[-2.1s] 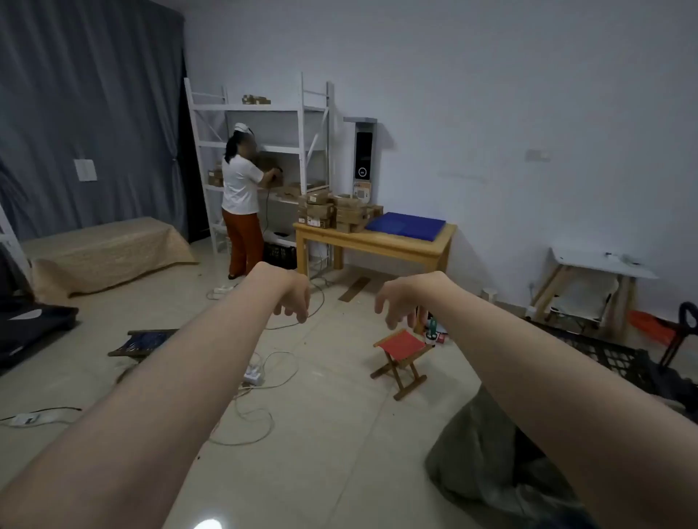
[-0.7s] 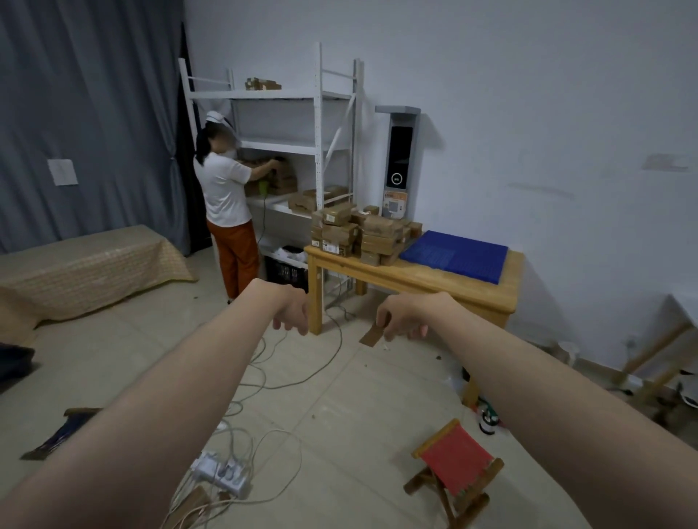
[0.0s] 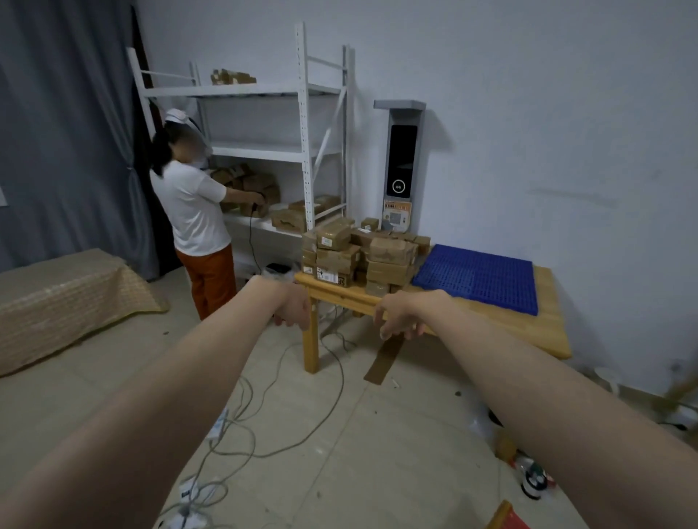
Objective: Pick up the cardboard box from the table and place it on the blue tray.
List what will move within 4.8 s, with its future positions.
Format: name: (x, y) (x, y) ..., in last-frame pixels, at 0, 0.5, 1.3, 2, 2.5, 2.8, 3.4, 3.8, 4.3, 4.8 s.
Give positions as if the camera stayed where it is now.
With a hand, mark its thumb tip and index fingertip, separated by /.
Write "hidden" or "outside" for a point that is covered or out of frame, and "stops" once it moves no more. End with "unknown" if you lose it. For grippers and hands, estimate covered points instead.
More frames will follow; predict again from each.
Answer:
plain brown cardboard box: (392, 251) (392, 251) (392, 251) (392, 251) (392, 251) (389, 247) (417, 231) (450, 242) (494, 258) (509, 256)
left hand: (307, 325)/(304, 322) (332, 271)/(326, 273) (339, 232)/(338, 234) (358, 236)/(364, 238) (365, 246)/(369, 249) (367, 242)/(369, 245) (397, 228)/(406, 229) (433, 241)/(438, 241) (475, 258)/(478, 258) (492, 257)/(495, 254)
right hand: (382, 333)/(373, 322) (381, 274)/(377, 267) (372, 239)/(370, 239) (403, 241)/(406, 237) (410, 247)/(411, 246) (405, 245)/(407, 249) (428, 233)/(431, 234) (459, 249)/(467, 248) (507, 267)/(515, 263) (523, 264)/(530, 260)

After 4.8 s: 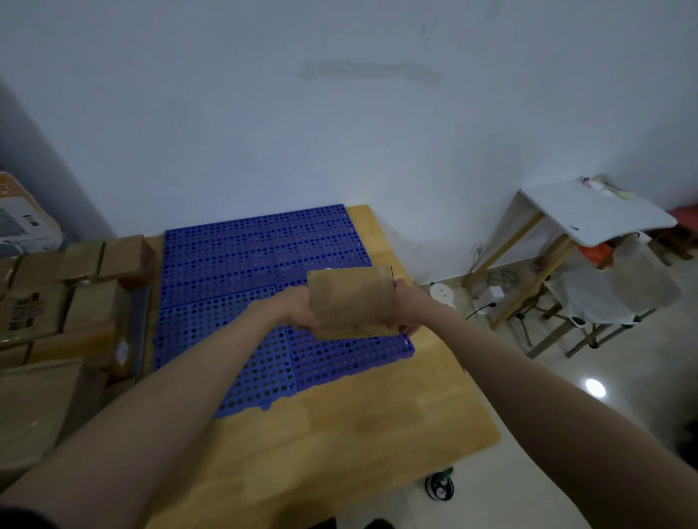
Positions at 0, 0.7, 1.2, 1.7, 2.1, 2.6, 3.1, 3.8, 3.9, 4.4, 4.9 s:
plain brown cardboard box: (351, 301) (338, 228) (327, 206) stops
left hand: (321, 331)/(322, 315) (326, 242)/(317, 230) (315, 219)/(303, 210) (316, 216)/(301, 201) (305, 230)/(293, 209) (259, 230)/(253, 211) (198, 285)/(189, 265) (18, 417)/outside outside outside outside
right hand: (393, 325)/(394, 295) (368, 240)/(367, 217) (353, 212)/(348, 200) (345, 209)/(347, 198) (354, 211)/(354, 197) (338, 206)/(324, 194) (280, 235)/(264, 220) (181, 322)/(161, 308) (155, 341)/(138, 327) (73, 466)/(99, 448) outside/(82, 502)

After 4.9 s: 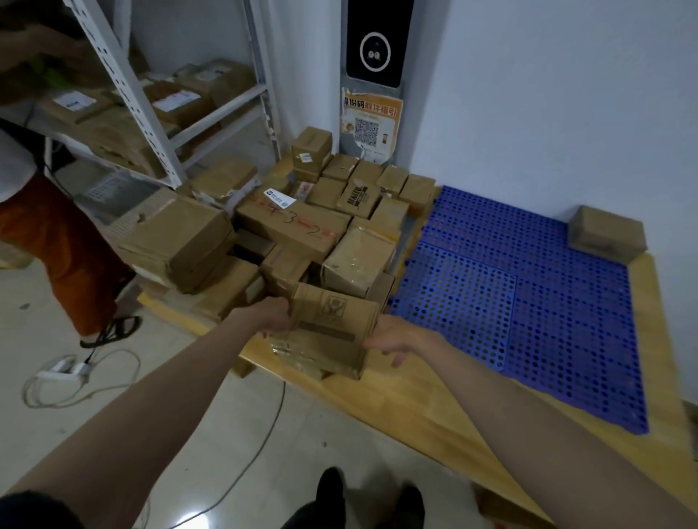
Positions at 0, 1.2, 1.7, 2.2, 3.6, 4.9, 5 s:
cardboard box with printed logo and stripe: (328, 328) (503, 347) (544, 313) (552, 239) (549, 210) stops
left hand: (288, 322)/(284, 315) (453, 358)/(448, 340) (505, 331)/(505, 294) (525, 249)/(516, 222) (515, 222)/(513, 193) (464, 270)/(450, 252) (445, 274)/(433, 252)
right hand: (362, 343)/(368, 328) (553, 371)/(543, 360) (597, 357)/(587, 313) (592, 252)/(594, 251) (579, 223)/(592, 213) (555, 274)/(538, 255) (541, 274)/(526, 256)

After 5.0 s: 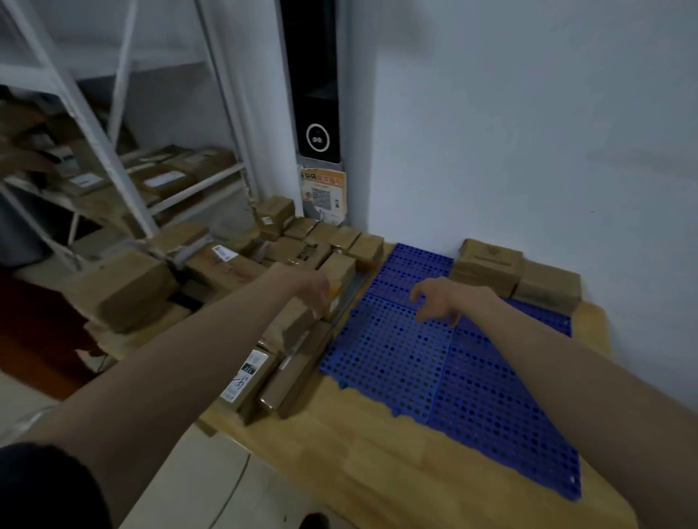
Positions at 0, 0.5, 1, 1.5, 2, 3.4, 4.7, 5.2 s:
small taped cardboard box: (288, 325) (288, 325) (285, 310) (288, 311) (298, 315) (534, 337) (554, 319) (557, 320)
left hand: (322, 313)/(322, 295) (242, 311)/(247, 293) (240, 319)/(241, 309) (251, 326)/(255, 310) (270, 331)/(278, 318) (522, 344)/(516, 325) (535, 328)/(533, 306) (526, 323)/(528, 303)
right hand: (417, 315)/(412, 299) (333, 307)/(334, 296) (297, 327)/(311, 316) (274, 332)/(287, 324) (296, 333)/(303, 329) (556, 356)/(568, 355) (577, 340)/(586, 330) (599, 345)/(601, 326)

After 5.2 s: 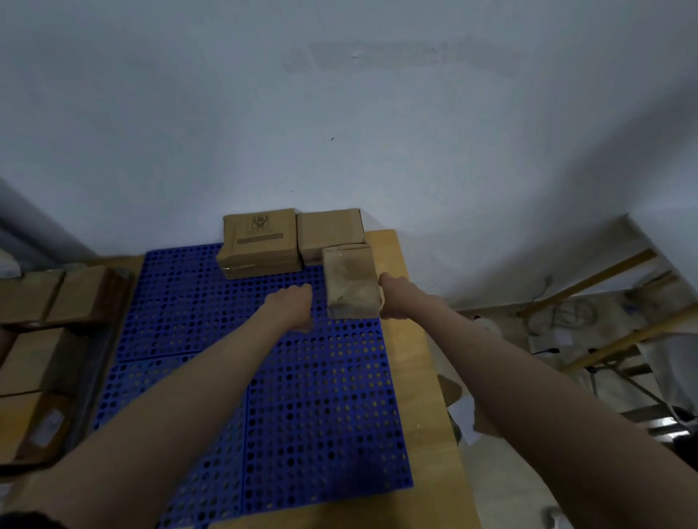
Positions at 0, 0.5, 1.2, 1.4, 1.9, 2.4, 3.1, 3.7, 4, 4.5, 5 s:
long cardboard box with red numbers: outside outside outside outside outside outside outside outside outside (304, 486) (370, 412)
left hand: (307, 328)/(305, 293) (245, 396)/(241, 358) outside outside outside outside outside outside outside outside (371, 515)/(373, 466)
right hand: (384, 315)/(382, 285) (343, 360)/(338, 333) outside outside outside outside outside outside outside outside (406, 478)/(408, 459)

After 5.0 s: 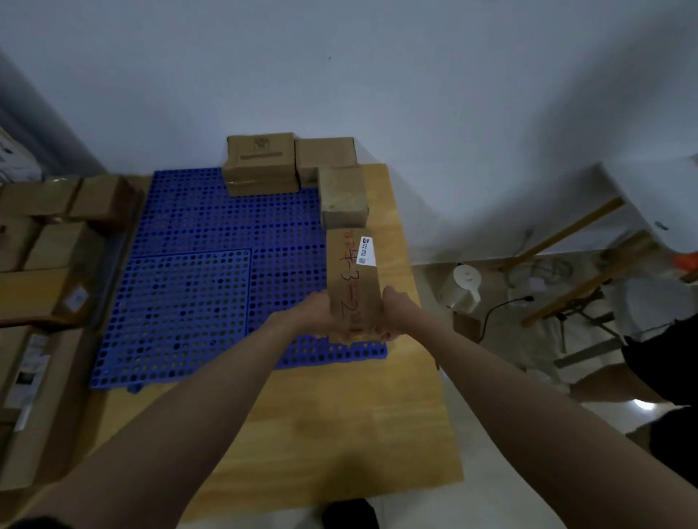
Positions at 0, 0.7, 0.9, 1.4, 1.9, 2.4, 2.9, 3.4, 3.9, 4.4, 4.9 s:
long cardboard box with red numbers: (353, 284) (354, 263) (355, 263) (352, 257) stops
left hand: (350, 344)/(353, 315) (342, 313)/(325, 274) (344, 316)/(325, 274) (269, 316)/(261, 289) outside outside outside outside outside outside outside
right hand: (380, 327)/(382, 309) (372, 313)/(380, 283) (374, 313)/(380, 287) (316, 288)/(316, 273) (74, 403)/(78, 380) outside outside outside outside outside outside

